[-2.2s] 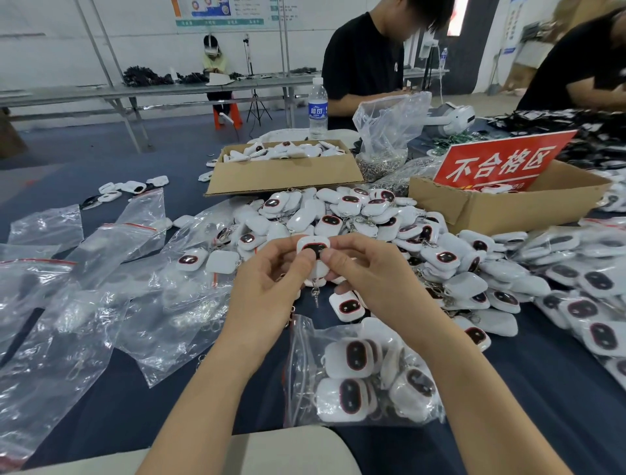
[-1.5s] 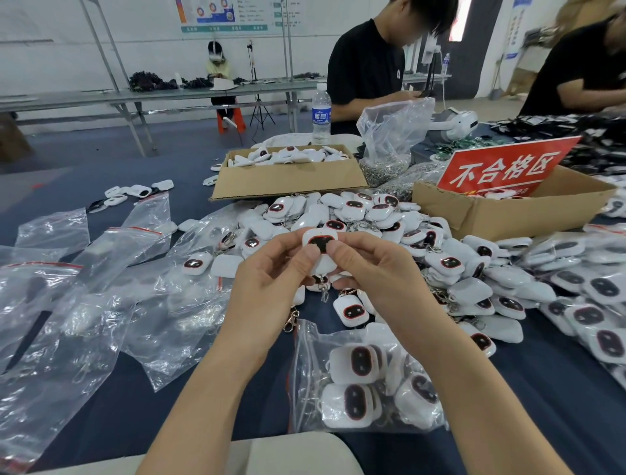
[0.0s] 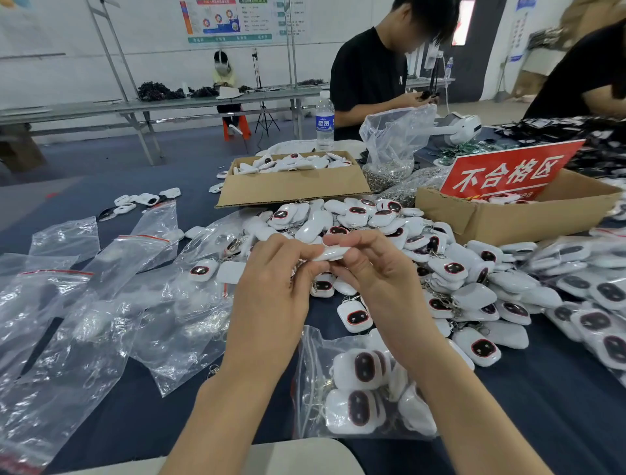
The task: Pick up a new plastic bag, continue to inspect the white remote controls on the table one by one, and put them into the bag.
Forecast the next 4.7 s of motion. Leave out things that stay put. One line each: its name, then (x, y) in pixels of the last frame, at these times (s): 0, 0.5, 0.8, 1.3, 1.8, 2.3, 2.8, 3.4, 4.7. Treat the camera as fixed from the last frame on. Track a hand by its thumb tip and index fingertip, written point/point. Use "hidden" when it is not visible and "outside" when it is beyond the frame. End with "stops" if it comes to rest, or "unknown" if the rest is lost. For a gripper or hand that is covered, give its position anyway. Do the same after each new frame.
white keychain remote: (331, 254) (313, 256) (316, 251) (321, 256) (324, 257) (309, 236) (282, 364) hidden hidden
white keychain remote: hidden hidden hidden hidden hidden hidden (293, 294) (293, 294) (312, 267)
left hand: (316, 260)/(317, 254) (313, 260)/(325, 249) (324, 259)/(337, 239) (310, 254)/(309, 212) (309, 244)/(319, 218) (302, 234)/(321, 230) (292, 349)/(281, 358) (317, 356)/(341, 301) (314, 270)/(313, 250)
right hand: (345, 248)/(335, 245) (319, 261)/(317, 245) (323, 257)/(323, 246) (331, 261)/(329, 246) (335, 257)/(328, 235) (329, 248)/(315, 255) (309, 323)/(310, 335) (320, 307)/(318, 326) (330, 257)/(324, 242)

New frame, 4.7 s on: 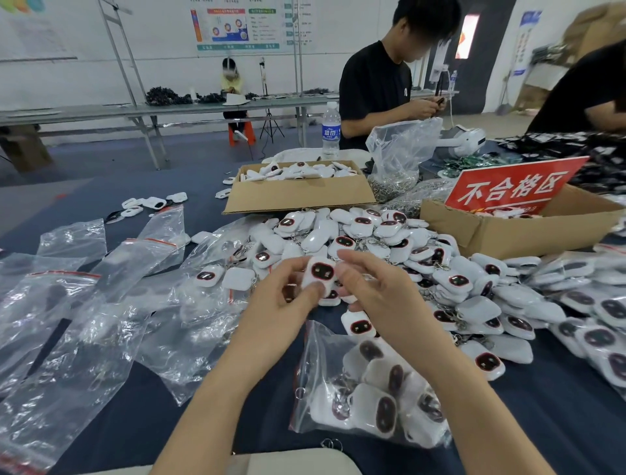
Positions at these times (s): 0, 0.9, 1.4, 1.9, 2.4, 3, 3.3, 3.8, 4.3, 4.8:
white keychain remote: (319, 276) (329, 265) (330, 263) (332, 264) (330, 261) (329, 260) (327, 257) (329, 255) (324, 256) (331, 253)
left hand: (321, 280)/(321, 259) (324, 256)/(330, 250) (338, 269)/(337, 247) (339, 271)/(339, 248) (318, 266)/(323, 257) (327, 269)/(333, 250) (330, 265)/(330, 247) (320, 251)/(329, 235) (313, 254)/(327, 228) (317, 244)/(329, 224)
right hand: (337, 267)/(331, 252) (338, 257)/(332, 239) (343, 257)/(336, 239) (344, 259)/(339, 243) (338, 265)/(334, 256) (355, 267)/(335, 227) (350, 260)/(342, 237) (348, 264)/(337, 243) (331, 266)/(339, 247) (346, 251)/(350, 240)

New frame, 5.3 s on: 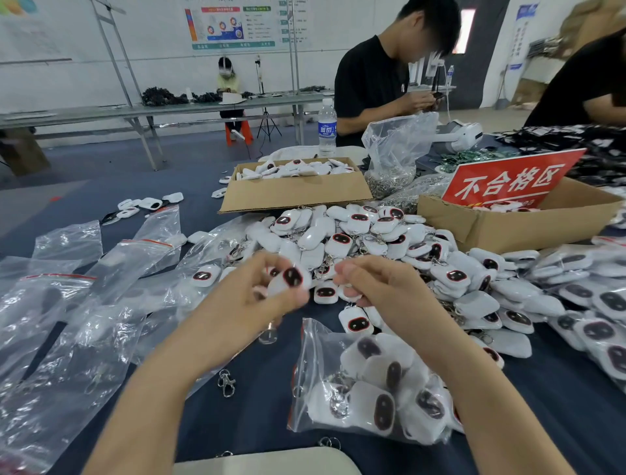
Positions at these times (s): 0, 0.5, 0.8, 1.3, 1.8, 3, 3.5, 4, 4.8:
white keychain remote: (289, 282) (325, 350) (340, 352) (333, 362) stops
left hand: (310, 294)/(300, 273) (309, 355)/(309, 339) (313, 355)/(329, 332) (284, 335)/(319, 309) (285, 307)/(293, 310) (312, 261)/(325, 258) (312, 262)/(324, 258) (314, 262)/(318, 268) (314, 259)/(327, 258)
right hand: (344, 265)/(333, 268) (320, 319)/(316, 332) (314, 316)/(316, 334) (309, 326)/(304, 335) (356, 308)/(362, 289) (335, 266)/(332, 259) (337, 269)/(333, 227) (327, 266)/(312, 254) (328, 252)/(317, 248)

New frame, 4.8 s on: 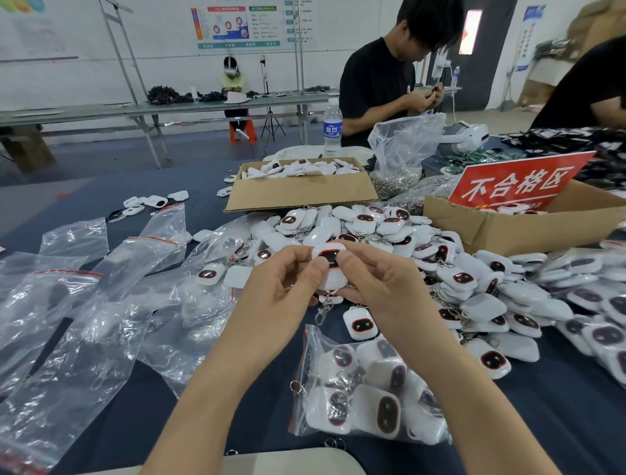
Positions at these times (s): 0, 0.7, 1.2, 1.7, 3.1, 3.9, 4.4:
clear zip bag of white remotes: (368, 387) (368, 387) (368, 387) (368, 387) (368, 387) (371, 388) (386, 375)
white keychain remote: (330, 265) (326, 263) (337, 251) (337, 257) (340, 249) (294, 362) (365, 347)
left hand: (322, 259)/(334, 258) (329, 271)/(330, 259) (322, 261)/(337, 232) (328, 264)/(326, 261) (331, 244)/(344, 236) (299, 352)/(300, 342) (323, 342)/(357, 306)
right hand: (335, 252)/(325, 248) (330, 272)/(322, 243) (340, 257)/(334, 240) (345, 256)/(339, 251) (353, 244)/(352, 241) (318, 325)/(311, 332) (340, 299)/(343, 306)

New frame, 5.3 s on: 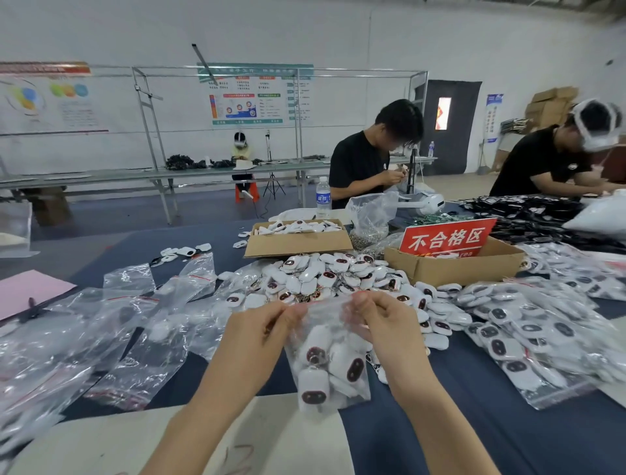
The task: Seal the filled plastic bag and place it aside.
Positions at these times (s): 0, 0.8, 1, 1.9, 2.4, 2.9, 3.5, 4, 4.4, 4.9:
clear zip bag of white remotes: (328, 355) (338, 383) (340, 385) (340, 381) (333, 376) (371, 355) (497, 278) (496, 296) stops
empty clear zip bag: (210, 331) (210, 331) (210, 331) (210, 331) (210, 331) (210, 331) (210, 331) (210, 331) (210, 331) (234, 341)
left hand: (299, 305)/(298, 331) (334, 336)/(327, 338) (334, 334)/(324, 339) (309, 363)/(309, 361) (290, 360)/(287, 368) (370, 376)/(369, 360) (534, 276)/(547, 275) (296, 352)/(311, 351) (170, 379)/(183, 372) (175, 378)/(188, 370)
right hand: (356, 290)/(345, 299) (344, 326)/(335, 331) (349, 321)/(341, 327) (341, 336)/(342, 338) (355, 325)/(345, 329) (411, 298)/(403, 309) (547, 264)/(547, 221) (301, 351)/(290, 329) (226, 375)/(222, 347) (236, 367)/(234, 365)

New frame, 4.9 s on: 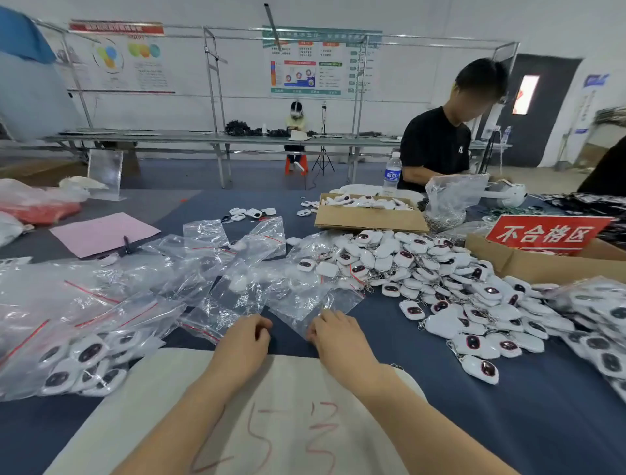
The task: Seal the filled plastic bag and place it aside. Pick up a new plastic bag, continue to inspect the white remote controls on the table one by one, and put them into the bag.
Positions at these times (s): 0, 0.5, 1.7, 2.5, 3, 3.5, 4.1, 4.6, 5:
empty clear zip bag: (313, 304) (302, 280) (420, 339) (444, 396) stops
left hand: (259, 327)/(270, 323) (273, 318)/(267, 304) (405, 306)/(414, 315) (365, 291)/(361, 280) (373, 264)/(369, 252) (385, 303)/(392, 304) (378, 295)/(386, 296) (382, 295)/(389, 296) (387, 307)/(388, 295)
right hand: (317, 328)/(312, 326) (339, 284)/(336, 293) (435, 315)/(413, 300) (412, 318)/(401, 308) (404, 304)/(394, 292) (389, 293)/(380, 292) (390, 295)/(378, 287) (393, 296)/(379, 294) (394, 296)/(381, 294)

